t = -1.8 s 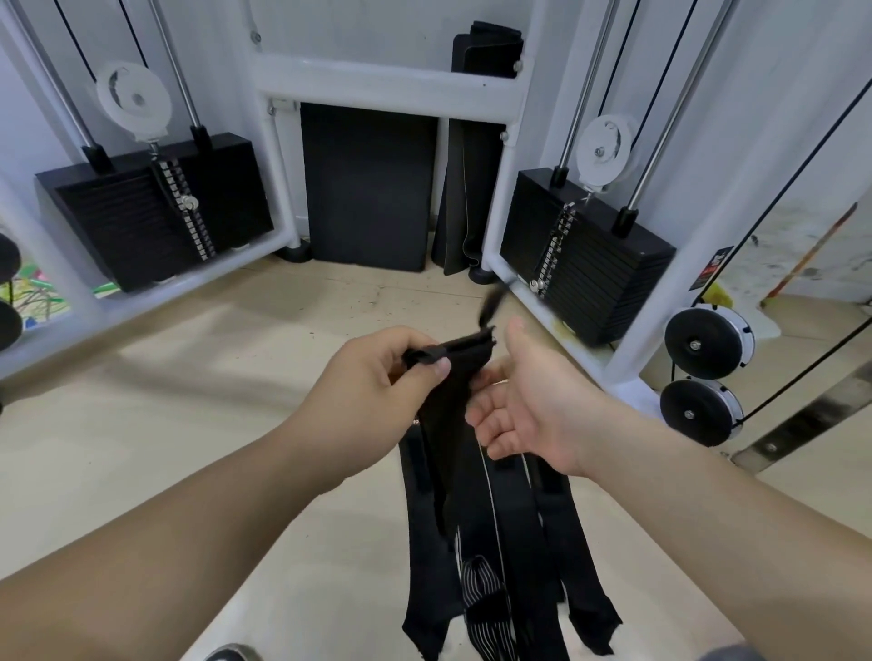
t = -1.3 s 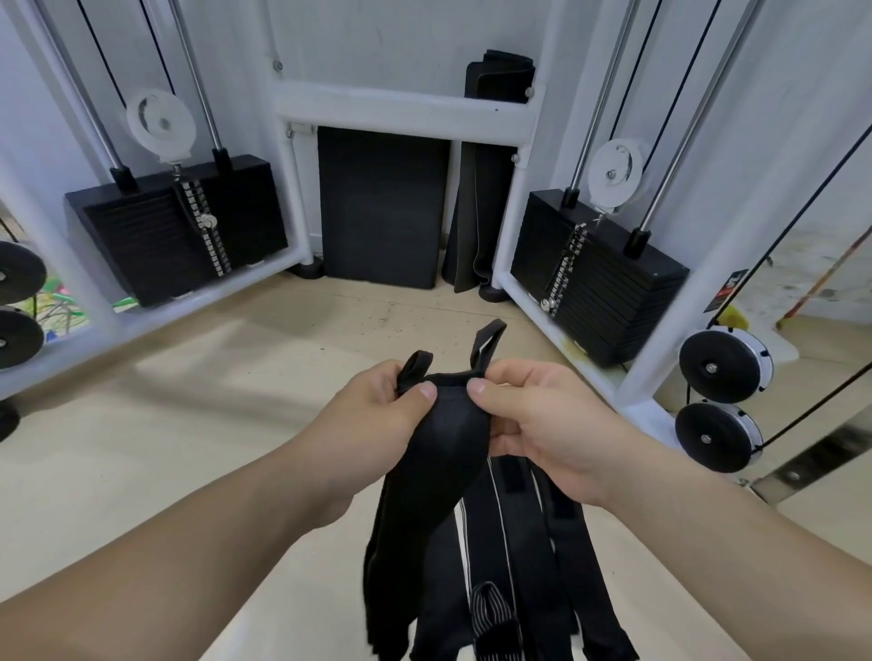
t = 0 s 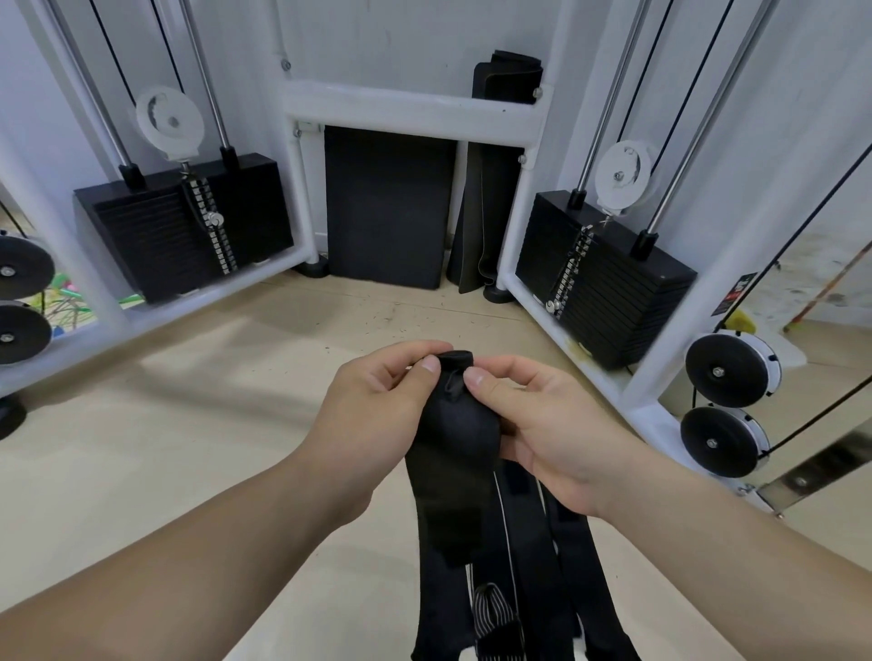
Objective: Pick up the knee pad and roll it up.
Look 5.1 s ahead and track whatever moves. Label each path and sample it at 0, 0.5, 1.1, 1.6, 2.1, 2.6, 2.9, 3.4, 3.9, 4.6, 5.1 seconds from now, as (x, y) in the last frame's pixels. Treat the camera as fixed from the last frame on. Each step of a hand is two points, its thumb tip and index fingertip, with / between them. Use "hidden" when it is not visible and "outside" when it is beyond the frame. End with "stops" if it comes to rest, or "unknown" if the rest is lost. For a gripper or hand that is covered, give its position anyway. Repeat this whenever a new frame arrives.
black wrap pad with yellow logo: (452, 457) (446, 485) (457, 460) (431, 488) (459, 458) (449, 480) (436, 469) (471, 467) (434, 479) (432, 471) (469, 450)
left hand: (431, 359)/(458, 347) (454, 378)/(472, 355) (451, 395)/(467, 385) (434, 369)/(460, 356) (445, 383)/(469, 357) (444, 373)/(462, 377) (441, 379)/(464, 370) (446, 389)/(470, 397) (446, 395)/(465, 370) (451, 375)/(457, 379) (454, 388)/(462, 378)
right hand: (470, 378)/(460, 375) (479, 369)/(474, 376) (477, 397)/(468, 387) (472, 396)/(457, 378) (484, 389)/(464, 375) (473, 389)/(458, 369) (475, 368)/(448, 380) (474, 394)/(462, 381) (466, 375)/(439, 399) (465, 371)/(453, 372) (461, 398)/(460, 376)

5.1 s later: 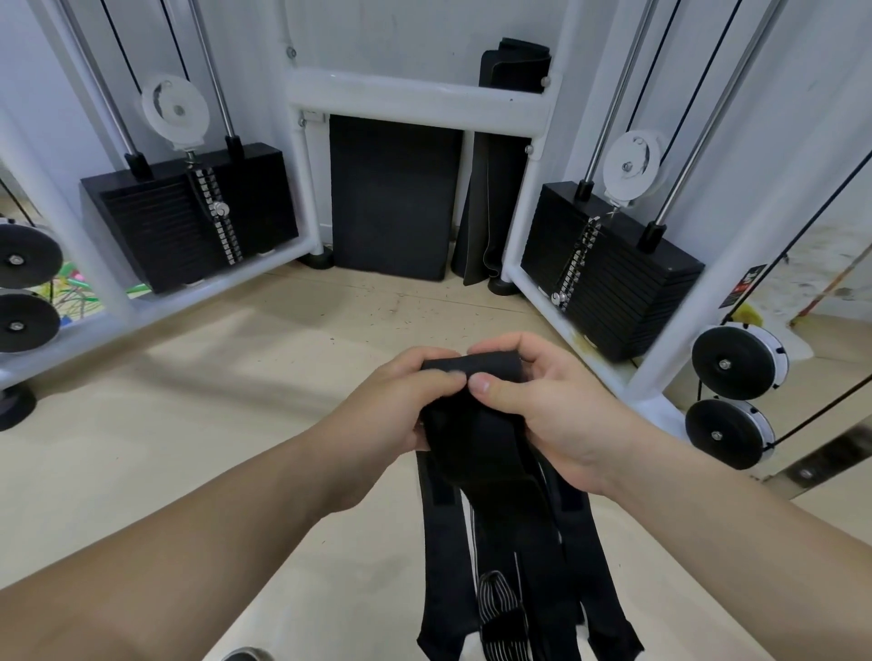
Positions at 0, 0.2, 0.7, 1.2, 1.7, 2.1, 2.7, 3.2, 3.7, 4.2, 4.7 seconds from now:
black wrap pad with yellow logo: (480, 436) (472, 452) (478, 428) (463, 428) (463, 439) (456, 431) (475, 450) (449, 440) (455, 437) (455, 416) (453, 408)
left hand: (465, 375)/(472, 366) (464, 358)/(475, 371) (467, 350)/(474, 351) (465, 360)/(475, 335) (457, 350)/(461, 356) (458, 352)/(460, 350) (481, 357)/(474, 359) (462, 375)/(469, 345) (450, 359)/(466, 375) (461, 369)/(447, 343) (458, 377)/(458, 368)
right hand: (472, 385)/(471, 363) (471, 403)/(473, 368) (486, 349)/(459, 345) (493, 321)/(447, 362) (476, 373)/(464, 365) (481, 336)/(435, 363) (486, 347)/(438, 371) (470, 338)/(429, 383) (456, 392)/(445, 365) (471, 341)/(430, 376) (463, 394)/(466, 367)

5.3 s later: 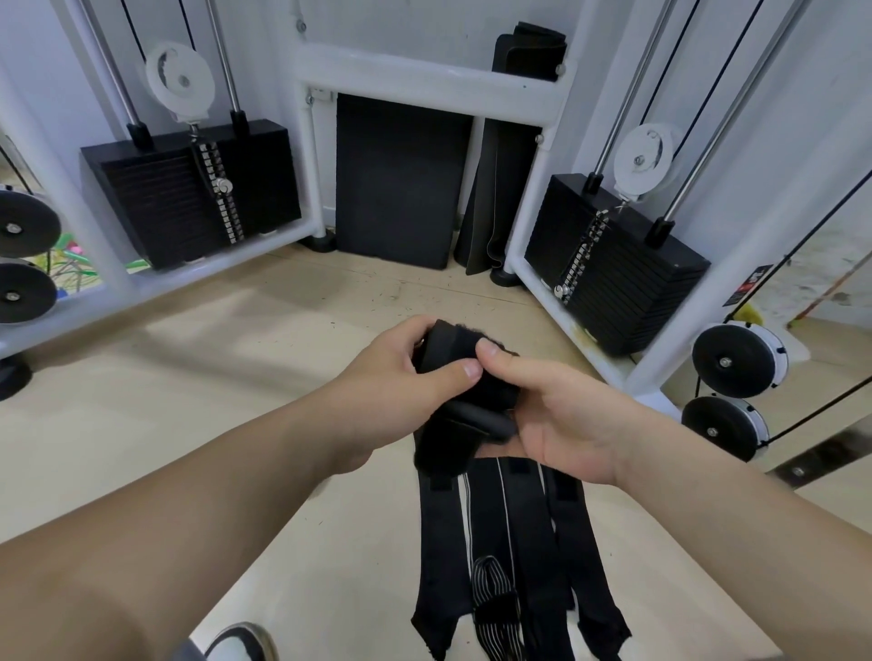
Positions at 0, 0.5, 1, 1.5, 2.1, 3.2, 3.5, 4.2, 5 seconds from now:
black wrap pad with yellow logo: (463, 393) (466, 369) (493, 347) (501, 345) (505, 341) (480, 342) (484, 348) (493, 347) (486, 439)
left hand: (476, 364)/(474, 347) (437, 308)/(456, 343) (466, 386)/(452, 379) (486, 366)/(469, 377) (490, 358)/(482, 370) (472, 344)/(446, 358) (475, 338)/(462, 364) (463, 354)/(478, 360) (491, 454)/(495, 439)
right hand: (473, 356)/(439, 372) (478, 352)/(451, 355) (504, 325)/(483, 334) (499, 358)/(515, 329) (487, 363)/(515, 316) (493, 319)/(481, 332) (481, 352)/(492, 334) (498, 343)/(497, 336) (483, 454)/(502, 410)

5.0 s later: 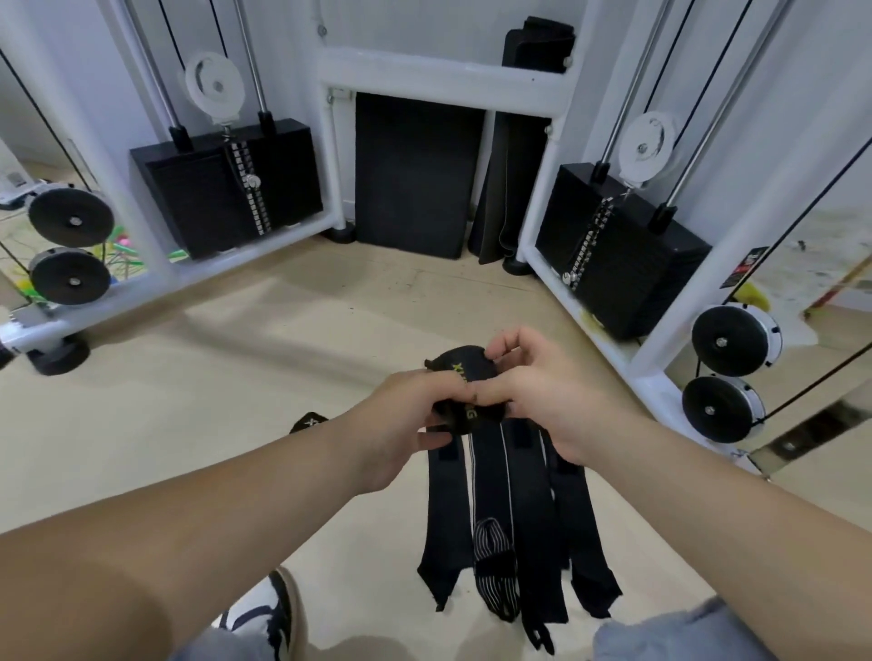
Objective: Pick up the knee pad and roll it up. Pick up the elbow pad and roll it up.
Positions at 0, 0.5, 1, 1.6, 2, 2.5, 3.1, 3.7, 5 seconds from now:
black wrap pad with yellow logo: (467, 384) (419, 449) (373, 449) (354, 443) (352, 439) (353, 453) (353, 453) hidden hidden
black wrap pad with white logo: (448, 484) (448, 484) (448, 484) (448, 484) (448, 484) (439, 455) (443, 475) (448, 398) (456, 368)
left hand: (471, 397)/(480, 391) (446, 460)/(435, 450) (393, 447)/(384, 452) (364, 437)/(360, 459) (355, 446)/(373, 475) (438, 461)/(425, 453) (440, 458)/(449, 469) (439, 376)/(452, 378) (456, 338)/(471, 341)
right hand: (466, 400)/(484, 364) (444, 428)/(440, 427) (381, 438)/(375, 448) (380, 439)/(375, 450) (436, 453)/(437, 454) (451, 462)/(458, 460) (458, 452)/(458, 477) (463, 360)/(454, 369) (464, 332)/(442, 355)

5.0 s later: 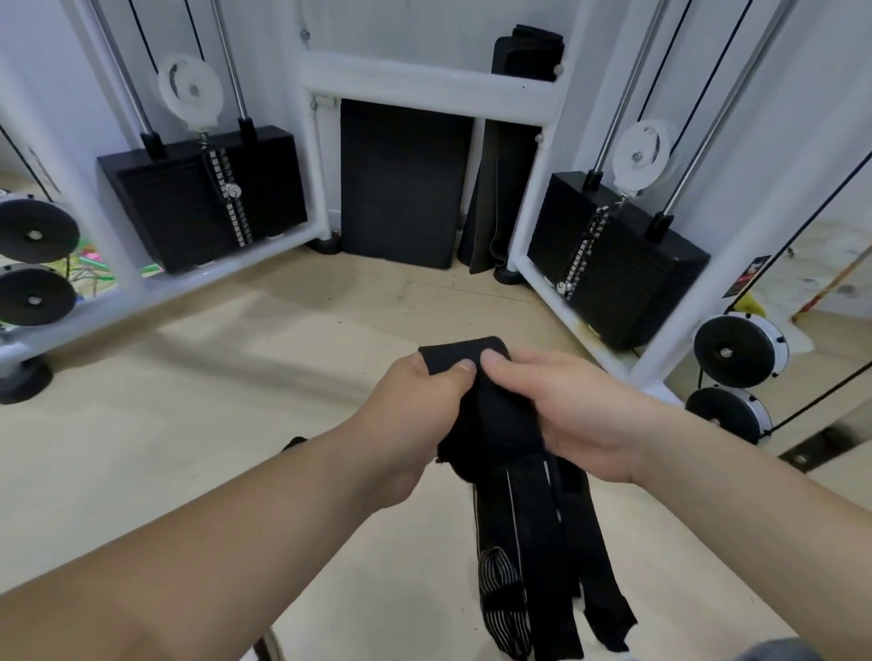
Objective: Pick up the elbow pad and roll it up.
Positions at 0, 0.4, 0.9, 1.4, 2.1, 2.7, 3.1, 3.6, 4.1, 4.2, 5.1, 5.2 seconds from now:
black wrap pad with white logo: (484, 409) (495, 414) (492, 414) (455, 403) (514, 443) (499, 428) (506, 437) (495, 445) (488, 440) (486, 447) (505, 449) (497, 457)
left hand: (470, 365)/(485, 367) (473, 359)/(484, 376) (478, 362)/(493, 381) (450, 378)/(482, 377) (497, 377)/(513, 384) (476, 360)/(499, 377) (490, 363)/(510, 366) (472, 367)/(507, 356) (464, 351)/(501, 319) (466, 353)/(506, 321) (497, 368)/(494, 336) (489, 373)/(500, 366)
right hand: (481, 358)/(455, 384) (497, 369)/(470, 384) (500, 369)/(486, 410) (493, 396)/(465, 342) (524, 401)/(508, 416) (509, 371)/(482, 366) (525, 372)/(501, 361) (520, 347)/(503, 338) (532, 342)/(493, 345) (530, 355)/(497, 349) (517, 393)/(514, 367) (521, 399)/(508, 370)

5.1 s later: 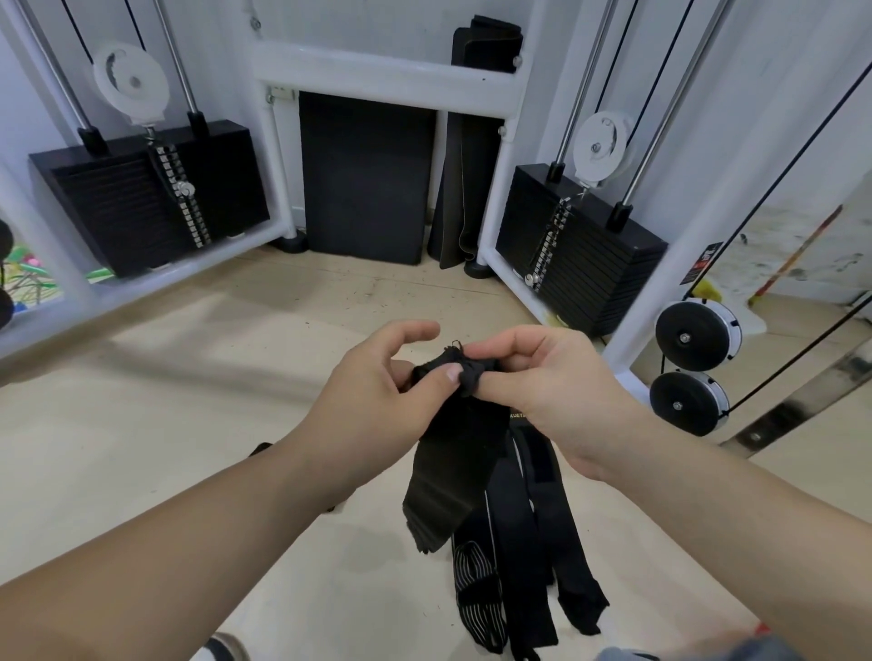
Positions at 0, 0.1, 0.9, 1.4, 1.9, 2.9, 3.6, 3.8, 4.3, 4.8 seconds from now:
black wrap pad with white logo: (454, 447) (447, 455) (455, 446) (476, 464) (440, 450) (444, 440) (468, 434) (458, 428) (465, 436) (455, 412)
left hand: (449, 364)/(447, 331) (442, 369)/(454, 361) (449, 355)/(459, 359) (450, 344)/(479, 369) (445, 369)/(470, 350) (448, 354)/(455, 355) (457, 345)/(464, 352) (457, 346)/(466, 342) (460, 355)/(473, 335) (465, 363)/(443, 323)
right hand: (472, 388)/(468, 362) (476, 394)/(462, 365) (468, 360)/(466, 343) (479, 363)/(471, 357) (468, 388)/(440, 372) (451, 367)/(433, 351) (464, 386)/(456, 350) (467, 395)/(447, 341) (460, 332)/(428, 325) (472, 330)/(455, 341)

